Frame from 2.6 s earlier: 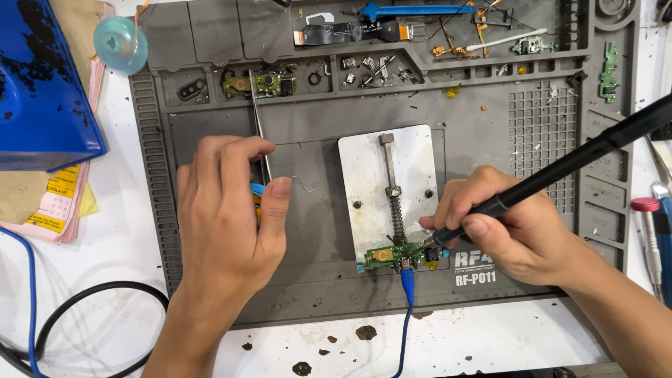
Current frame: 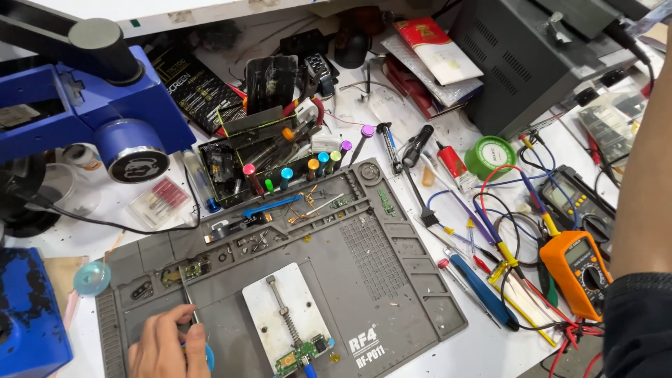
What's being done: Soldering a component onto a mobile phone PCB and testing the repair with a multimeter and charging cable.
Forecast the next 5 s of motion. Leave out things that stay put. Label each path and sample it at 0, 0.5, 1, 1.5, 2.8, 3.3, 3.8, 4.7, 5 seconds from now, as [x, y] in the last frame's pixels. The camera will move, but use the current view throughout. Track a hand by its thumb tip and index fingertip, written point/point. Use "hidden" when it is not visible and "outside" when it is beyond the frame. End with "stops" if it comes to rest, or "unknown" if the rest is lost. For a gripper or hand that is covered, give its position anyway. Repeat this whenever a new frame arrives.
blue solder wire spool: [208, 357] [202, 346] [211, 363] [176, 372] outside stops
blue charging cable: [310, 371] [310, 371] [310, 371] [310, 371] outside [314, 368] [320, 354] [339, 326] [321, 376]
left hand: [193, 319]/[195, 310] [216, 323]/[205, 318] [218, 353]/[215, 334] [201, 357]/[177, 349] outside/[268, 359] outside/[263, 354] outside/[264, 358] [310, 353]/[289, 311] outside/[265, 356]

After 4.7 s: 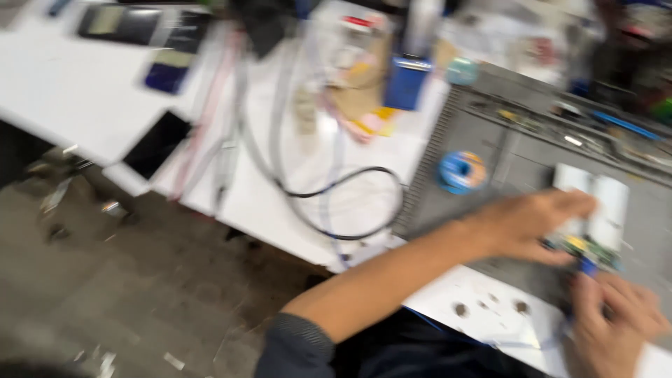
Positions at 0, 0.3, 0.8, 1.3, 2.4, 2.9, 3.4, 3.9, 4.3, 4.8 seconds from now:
blue charging cable: [586, 268] [576, 281] [582, 274] stops
left hand: [573, 259]/[596, 214] [566, 260]/[582, 222] [568, 257]/[586, 235] [570, 257]/[587, 235] [570, 259]/[597, 224] [571, 257]/[596, 230] [576, 260]/[603, 226] [580, 262]/[605, 226] [574, 264]/[598, 229] [575, 265]/[598, 231]
right hand: [587, 274]/[580, 301] [572, 290]/[555, 304] [584, 278]/[570, 308] [588, 279]/[573, 308] [591, 276]/[574, 307] [587, 271]/[572, 302] [589, 284]/[579, 298] [590, 280]/[576, 291] [592, 286]/[584, 297] [589, 283]/[578, 298]

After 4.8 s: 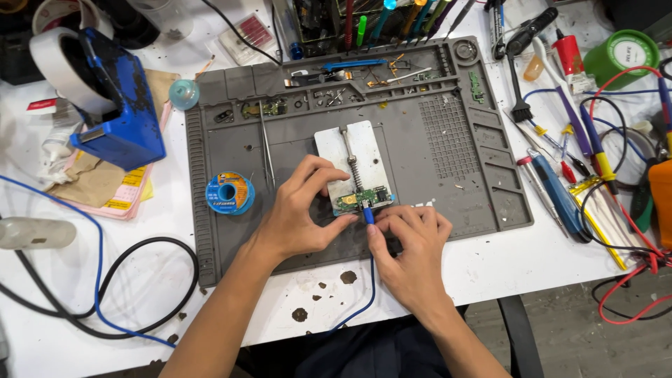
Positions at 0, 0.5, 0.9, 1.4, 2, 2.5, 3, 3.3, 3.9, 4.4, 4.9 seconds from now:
blue charging cable: [369, 216] [367, 218] [368, 218] [369, 223] [361, 243] [364, 251] [365, 242] [363, 248] [360, 248] [359, 248] [353, 260]
left hand: [355, 217]/[347, 182] [353, 211]/[347, 187] [353, 211]/[348, 185] [355, 210]/[345, 182] [350, 227]/[344, 219] [343, 201]/[340, 206] [350, 231]/[359, 209] [360, 235]/[357, 235] [357, 229]/[356, 234] [356, 229]/[356, 235] [352, 244]/[349, 252]
right hand: [370, 227]/[375, 242] [368, 227]/[376, 248] [368, 229]/[378, 249] [370, 233]/[373, 251] [364, 253]/[371, 267] [362, 258]/[377, 275] [364, 244]/[376, 265] [360, 249]/[375, 269] [360, 252]/[372, 270] [359, 252]/[371, 269] [351, 259]/[357, 267]

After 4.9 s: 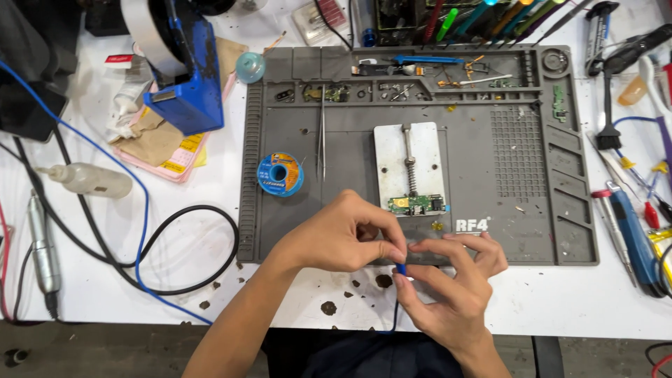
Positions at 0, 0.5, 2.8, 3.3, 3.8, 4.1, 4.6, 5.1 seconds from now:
blue charging cable: [401, 269] [404, 267] hidden hidden hidden [479, 242] [495, 251] [490, 257]
left hand: [403, 252]/[399, 260] [403, 245]/[409, 231] unknown
right hand: [399, 267]/[403, 276] [398, 266]/[412, 273] [412, 236]/[424, 265] [427, 248]/[429, 273] [420, 250]/[420, 274] [483, 247]/[458, 258] [504, 253]/[468, 253] [498, 254]/[461, 262]

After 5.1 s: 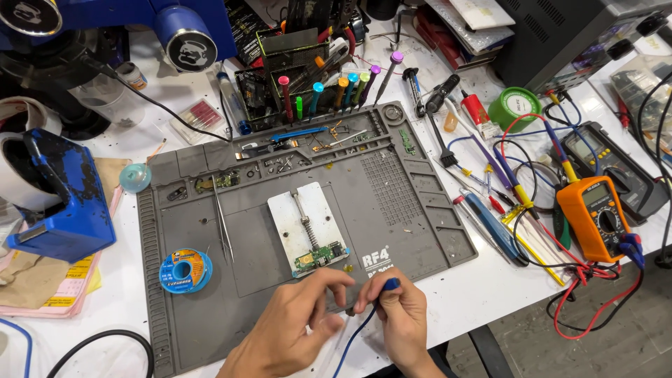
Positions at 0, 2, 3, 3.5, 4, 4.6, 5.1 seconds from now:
blue charging cable: [390, 285] [309, 308] [340, 304] [332, 310] [338, 302] [362, 291] [341, 311]
left hand: [342, 317]/[352, 286] [297, 296]/[273, 295] [340, 286]/[326, 287] [333, 289]/[329, 283] [327, 289]/[328, 279] [329, 289]/[333, 271] [334, 298]/[327, 308]
right hand: [392, 280]/[370, 298] [335, 314]/[332, 318] [343, 311]/[339, 311] [340, 312]/[340, 315] [343, 313]/[339, 308] [363, 299]/[353, 296] [337, 312]/[340, 318]

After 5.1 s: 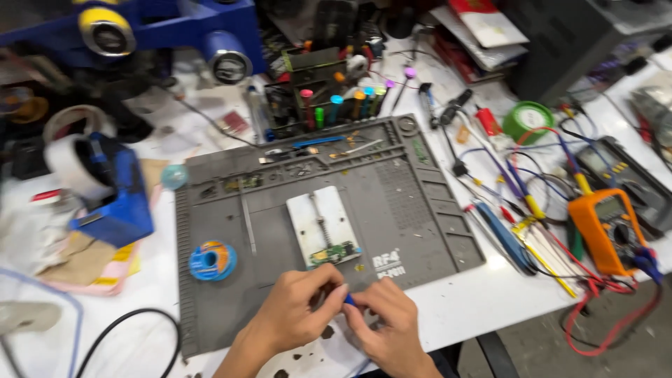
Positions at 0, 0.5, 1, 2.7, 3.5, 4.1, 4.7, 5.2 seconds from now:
blue charging cable: [350, 300] [352, 301] [350, 295] hidden [307, 256] [326, 265] [361, 229] [367, 228]
black smartphone: hidden hidden hidden outside [408, 243] [360, 177] [373, 180] [375, 184]
left hand: [343, 288]/[336, 297] [351, 285]/[322, 299] [348, 279]/[328, 294] unknown
right hand: [346, 301]/[349, 307] [347, 303]/[354, 312] [344, 294]/[346, 296] outside [418, 180]/[366, 231] [398, 148]/[339, 146] [390, 158]/[337, 164] [396, 155]/[338, 164]

